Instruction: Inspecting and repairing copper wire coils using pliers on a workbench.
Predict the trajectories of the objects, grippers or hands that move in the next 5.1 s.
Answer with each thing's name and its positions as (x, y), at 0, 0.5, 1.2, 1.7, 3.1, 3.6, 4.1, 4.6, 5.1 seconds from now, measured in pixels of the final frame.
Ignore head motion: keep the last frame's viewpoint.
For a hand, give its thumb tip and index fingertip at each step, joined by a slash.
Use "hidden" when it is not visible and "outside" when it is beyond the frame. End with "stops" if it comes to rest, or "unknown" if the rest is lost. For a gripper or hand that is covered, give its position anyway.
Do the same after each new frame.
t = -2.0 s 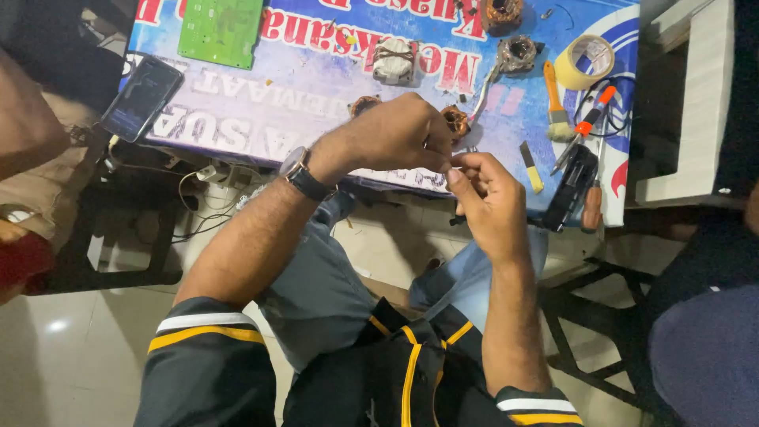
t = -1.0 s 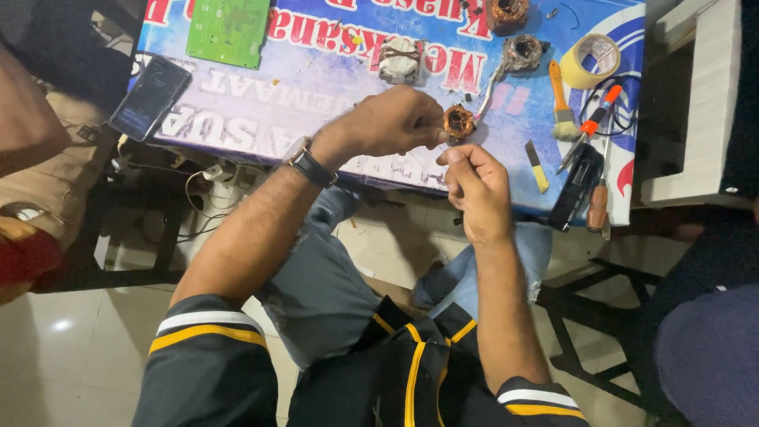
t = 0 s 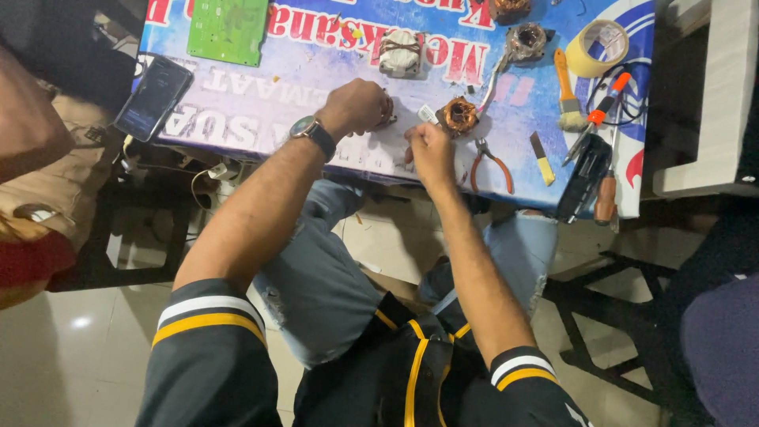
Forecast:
small copper-wound motor stator: (382, 111) (379, 110) (378, 112) (379, 113) (366, 127) (382, 119) (386, 110) (380, 110) (380, 107)
left hand: (382, 109)/(379, 117) (369, 109)/(373, 124) (367, 110)/(378, 119) (373, 111)/(373, 118) (393, 73)/(402, 73) (384, 129)/(383, 116) (386, 125)/(383, 120) (382, 125)/(380, 120) (386, 123)/(376, 118)
right hand: (413, 134)/(405, 138) (396, 137)/(389, 143) (391, 138)/(385, 145) (386, 133)/(380, 139) (457, 85)/(419, 100) (453, 45)/(433, 89) unknown

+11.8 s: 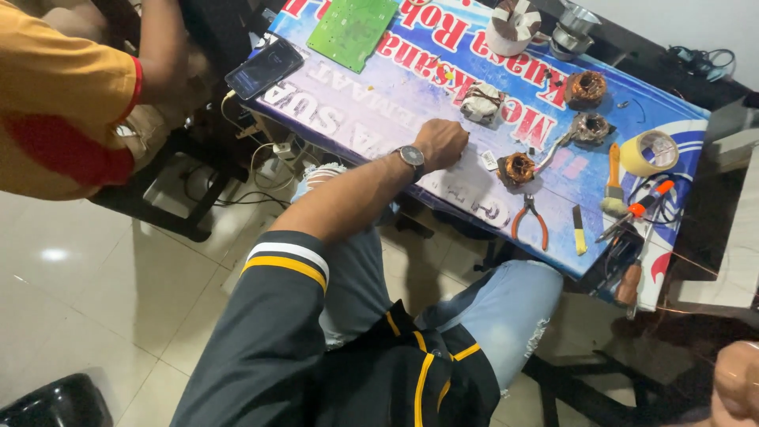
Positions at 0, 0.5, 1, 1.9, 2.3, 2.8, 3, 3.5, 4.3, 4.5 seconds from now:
thin copper wire strand: hidden (695, 316) (640, 316) (464, 244) (478, 236) hidden hidden hidden hidden (508, 221)
left hand: (455, 150)/(450, 149) (457, 146)/(449, 150) (460, 142)/(447, 149) (461, 147)/(449, 150) (459, 139)/(451, 147) (461, 147)/(457, 148) (460, 145)/(456, 147) (557, 201)/(565, 215) (502, 203)/(499, 205) (507, 220)/(500, 219)

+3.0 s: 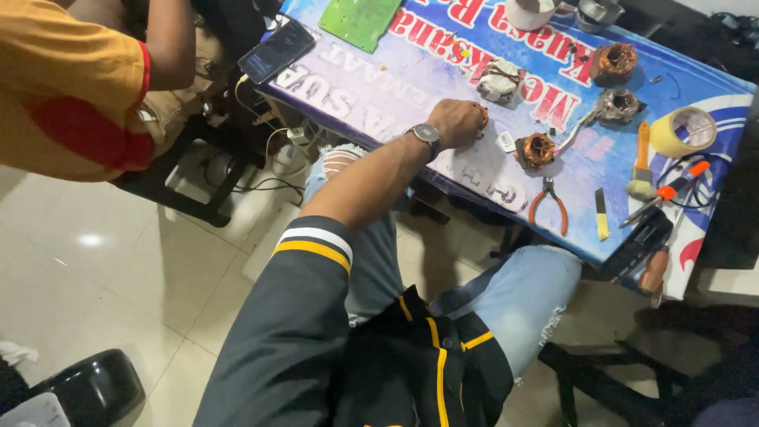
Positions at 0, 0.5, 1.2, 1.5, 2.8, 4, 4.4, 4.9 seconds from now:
thin copper wire strand: hidden hidden hidden (525, 208) hidden hidden (478, 138) (474, 105)
left hand: (477, 130)/(473, 132) (578, 188)/(587, 202) (519, 190)/(516, 193) (525, 208)/(517, 207) (469, 129)/(468, 130) (473, 131)/(471, 134) (473, 127)/(478, 126) (472, 110)/(479, 104)

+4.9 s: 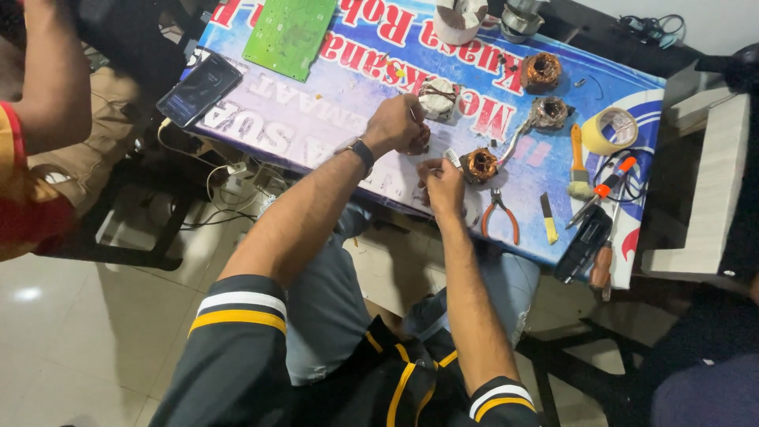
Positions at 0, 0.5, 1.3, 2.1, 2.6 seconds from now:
left hand: (416, 130)/(422, 123) (418, 117)/(421, 112) (423, 138)/(412, 136) (391, 6)/(400, 21) (522, 164)/(518, 174)
right hand: (420, 166)/(422, 166) (425, 163)/(423, 165) (424, 163)/(424, 165) (442, 220)/(444, 222) (462, 163)/(451, 158)

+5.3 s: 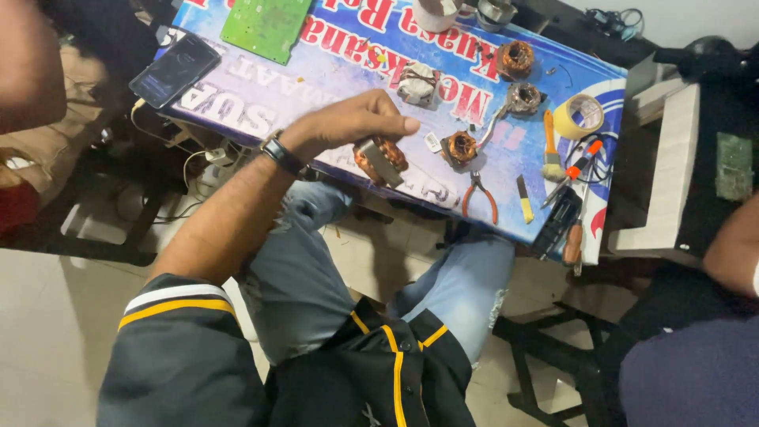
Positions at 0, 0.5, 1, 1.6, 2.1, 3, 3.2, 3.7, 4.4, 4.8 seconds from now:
small copper-wound motor stator: (381, 160) (340, 89) (368, 126) (394, 185) (383, 178) (389, 167) (385, 169) (391, 116) (393, 103) (392, 119)
thin copper wire strand: hidden hidden hidden hidden (424, 194) (457, 251) (465, 265) (449, 245) (428, 221) hidden
left hand: (419, 127)/(377, 149) (359, 55)/(339, 77) (391, 107)/(383, 128) (415, 174)/(399, 185) (411, 171)/(392, 182) (395, 170)/(378, 170) (377, 170)/(369, 172) (396, 124)/(391, 127) (398, 104)/(397, 112) (401, 104)/(392, 120)

